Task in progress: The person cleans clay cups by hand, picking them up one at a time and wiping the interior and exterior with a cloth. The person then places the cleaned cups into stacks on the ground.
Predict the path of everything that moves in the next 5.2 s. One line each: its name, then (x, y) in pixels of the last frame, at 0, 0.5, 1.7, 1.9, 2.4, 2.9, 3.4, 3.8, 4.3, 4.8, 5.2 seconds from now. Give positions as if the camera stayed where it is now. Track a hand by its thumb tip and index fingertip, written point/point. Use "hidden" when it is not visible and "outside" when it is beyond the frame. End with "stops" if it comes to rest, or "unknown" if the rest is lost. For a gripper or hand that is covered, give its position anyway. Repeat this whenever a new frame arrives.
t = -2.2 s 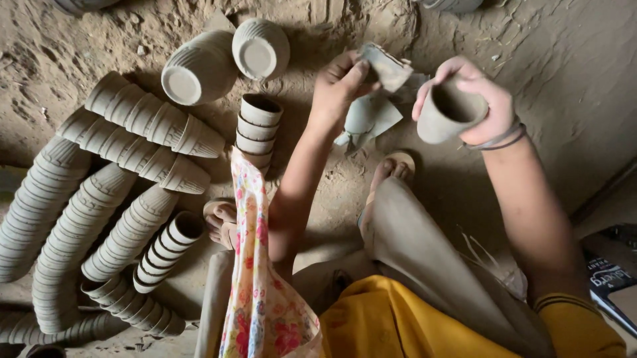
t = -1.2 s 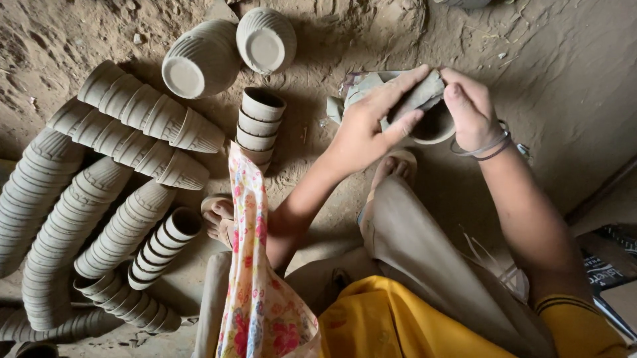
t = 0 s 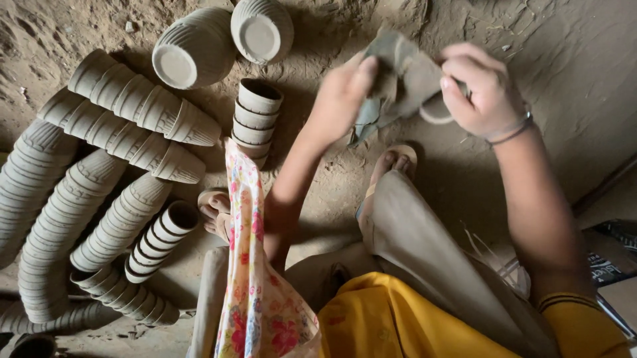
worn grey wiping cloth: (400, 72) (399, 65) (427, 83) (425, 89) (412, 97) (403, 109) (389, 83) (416, 116) (426, 97) (407, 101) (421, 102)
grey clay cup: (443, 101) (447, 91) (442, 82) (440, 87) (433, 98) (426, 108) (414, 84) (430, 107) (442, 87) (423, 97) (440, 92)
left hand: (369, 61)/(384, 60) (366, 68)/(374, 66) (412, 91)/(407, 62) (421, 98)/(390, 31) (422, 134)/(427, 65) (421, 140)/(432, 77) (402, 78)/(400, 49) (429, 138)/(449, 106) (424, 101)/(422, 72) (424, 92)/(414, 60) (439, 118)/(461, 80)
right hand: (445, 76)/(446, 76) (452, 68)/(456, 66) (482, 36)/(432, 43) (467, 31)/(421, 40) (444, 50)/(404, 56) (427, 70)/(405, 89) (433, 59)/(428, 56) (439, 74)/(425, 90) (458, 64)/(448, 65) (478, 50)/(459, 53) (475, 38)/(452, 50)

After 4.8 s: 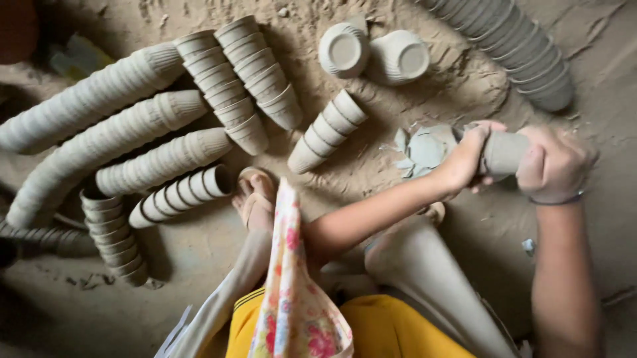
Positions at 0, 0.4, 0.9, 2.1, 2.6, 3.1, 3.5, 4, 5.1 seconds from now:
worn grey wiping cloth: (480, 154) (493, 159) hidden (453, 109) (431, 126) (409, 105) (448, 110) (474, 192) (484, 156)
grey clay cup: (506, 154) (505, 158) hidden (520, 107) (505, 106) (490, 105) (477, 103) stops
grey clay cup: hidden hidden hidden hidden hidden hidden (539, 125) (498, 182) (506, 164)
left hand: (499, 152)/(501, 124) (502, 177)/(536, 154) (507, 145)/(518, 124) (446, 78)/(478, 73) (424, 95)/(455, 86) (397, 81)/(441, 72) (451, 100)/(479, 61) (480, 224)/(524, 184) (500, 201)/(531, 183)
right hand: (545, 138)/(522, 136) (534, 131)/(512, 132) (528, 132)/(509, 145) (494, 120)/(527, 99) unknown

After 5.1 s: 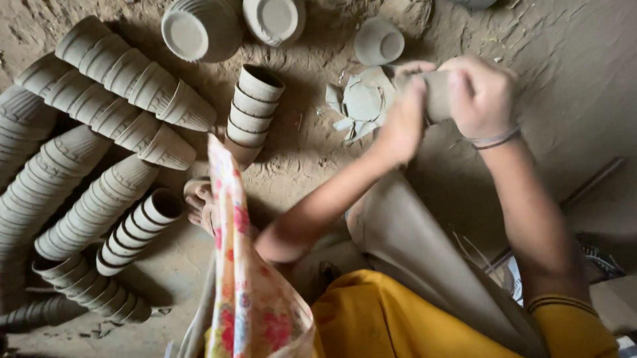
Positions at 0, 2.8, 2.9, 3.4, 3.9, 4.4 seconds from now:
worn grey wiping cloth: (413, 94) (250, 52) (301, 65) (424, 135) (402, 136) (402, 155)
grey clay cup: (438, 95) (378, 54) stops
grey clay cup: hidden outside (453, 4) (441, 121) (430, 129) (421, 132)
left hand: (444, 137)/(466, 110) (214, 48)/outside (277, 59)/outside (435, 162)/(438, 77) (406, 168)/(411, 89) (415, 183)/(437, 129)
right hand: (462, 68)/(452, 81) outside (498, 6)/outside (450, 93)/(430, 85) (447, 87)/(423, 95) (414, 107)/(401, 103)

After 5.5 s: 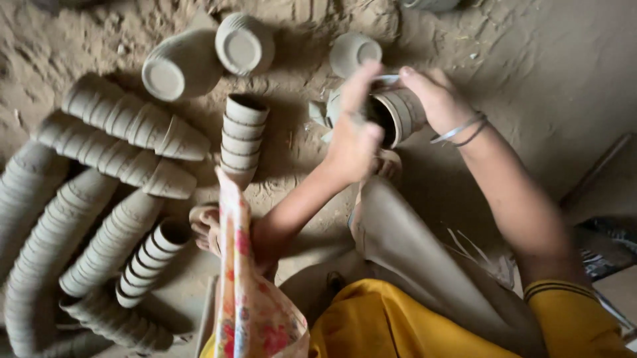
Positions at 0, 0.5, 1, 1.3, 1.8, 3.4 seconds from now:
worn grey wiping cloth: (366, 114) (340, 71) (397, 114) (414, 156) (363, 135) hidden
grey clay cup: (396, 115) (403, 106) (409, 114) (433, 133) hidden hidden
left hand: (390, 140)/(387, 78) (340, 85)/(344, 55) (404, 157)/(412, 96) (423, 180)/(443, 125) (374, 179)/(389, 141) (367, 162)/(380, 133)
right hand: (408, 73)/(389, 87) (426, 67)/(400, 88) (416, 74)/(393, 88) (410, 64)/(382, 70) (382, 40)/(358, 54) unknown

